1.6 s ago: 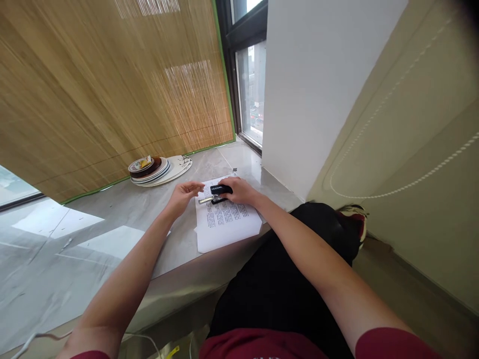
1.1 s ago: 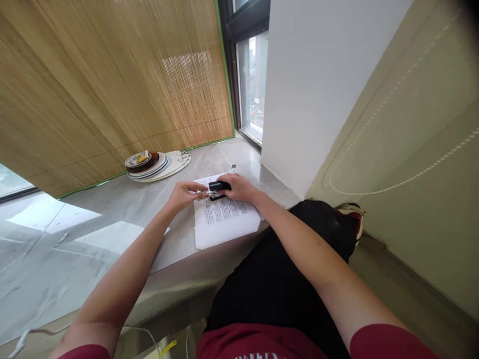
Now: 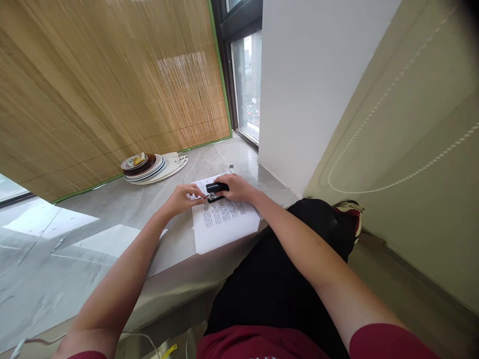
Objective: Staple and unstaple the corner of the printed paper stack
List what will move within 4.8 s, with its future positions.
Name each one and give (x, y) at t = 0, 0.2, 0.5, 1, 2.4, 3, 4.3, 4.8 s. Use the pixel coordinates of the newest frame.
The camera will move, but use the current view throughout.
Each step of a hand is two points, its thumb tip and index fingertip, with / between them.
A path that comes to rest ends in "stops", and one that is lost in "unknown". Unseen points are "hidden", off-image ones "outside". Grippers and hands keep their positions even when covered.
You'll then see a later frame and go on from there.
black stapler: (216, 190) (219, 189) (214, 195) (246, 167) (229, 185) (225, 188) (220, 192) (219, 194)
printed paper stack: (224, 215) (224, 215) (224, 215) (223, 210) (209, 229) (210, 230) (217, 226) (218, 226)
left hand: (209, 202)/(207, 199) (201, 205)/(202, 202) (209, 198)/(203, 190) (210, 201)/(212, 197) (220, 214)/(226, 194) (217, 216)/(226, 199) stops
right hand: (219, 193)/(213, 187) (220, 192)/(215, 186) (214, 197)/(209, 192) (242, 172)/(241, 162) (229, 186)/(219, 180) (225, 190)/(214, 185) (222, 192)/(211, 190) (223, 193)/(213, 194)

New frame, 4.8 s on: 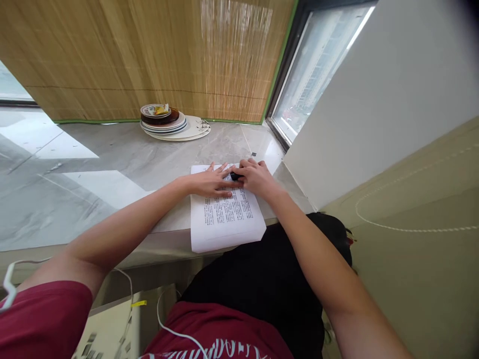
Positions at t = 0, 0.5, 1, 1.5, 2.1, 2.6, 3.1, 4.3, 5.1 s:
black stapler: (238, 177) (266, 164) (225, 180) (202, 183) (202, 183) (202, 183) (202, 183) (231, 180) (229, 179)
printed paper stack: (225, 207) (223, 209) (223, 209) (251, 202) (202, 206) (208, 207) (229, 200) stops
left hand: (230, 199)/(241, 187) (230, 191)/(241, 178) (223, 171)/(229, 171) (210, 153)/(215, 156) (172, 136)/(180, 139) (176, 136)/(183, 141) (214, 165)/(218, 167) (214, 164)/(220, 163) (209, 158)/(216, 155)
right hand: (241, 177)/(230, 175) (270, 169)/(265, 155) (227, 187)/(220, 170) (262, 166)/(256, 167) (195, 164)/(197, 153) (199, 168)/(195, 164) (235, 150)/(232, 162) (251, 172)/(261, 185) (230, 183)/(232, 179)

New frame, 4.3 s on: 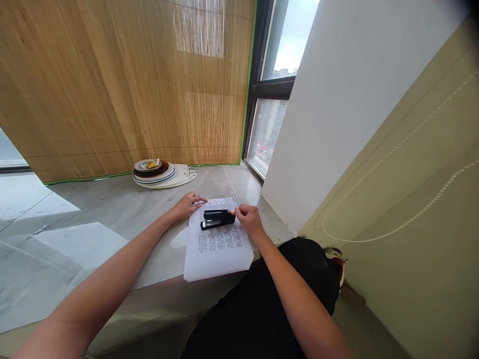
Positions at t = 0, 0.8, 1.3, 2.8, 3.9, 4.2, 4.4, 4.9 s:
black stapler: (218, 218) (216, 217) (218, 204) (216, 220) stops
left hand: (203, 204)/(208, 202) (198, 200)/(204, 196) (201, 202)/(205, 198) (203, 197)/(204, 194) (194, 193)/(194, 200) (183, 198)/(185, 195) (179, 203)/(183, 199) unknown
right hand: (235, 209)/(245, 219) (218, 221)/(220, 216) (228, 206)/(219, 204) (216, 227)/(217, 221) (239, 197)/(237, 189) (245, 198)/(241, 189) (245, 199)/(238, 196) (225, 208)/(219, 205)

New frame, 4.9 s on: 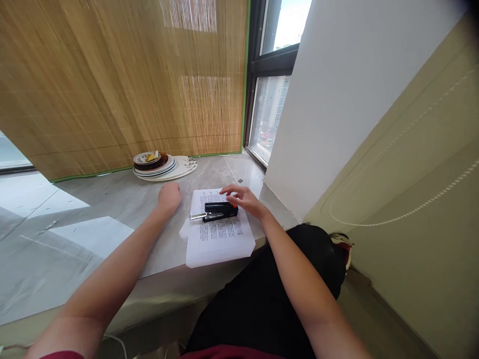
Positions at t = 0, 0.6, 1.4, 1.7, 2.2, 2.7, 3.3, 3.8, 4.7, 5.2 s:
black stapler: (220, 210) (225, 198) (226, 197) (227, 196) (226, 197) (226, 197) (225, 198) (225, 199) (235, 194) (232, 196)
right hand: (225, 197)/(220, 194) (227, 204)/(223, 194) (228, 202)/(224, 192) (229, 200)/(225, 191) (230, 201)/(225, 192) (229, 201)/(225, 192) (229, 203)/(223, 194) (228, 203)/(223, 194) (239, 196)/(235, 189) (236, 199)/(231, 193)

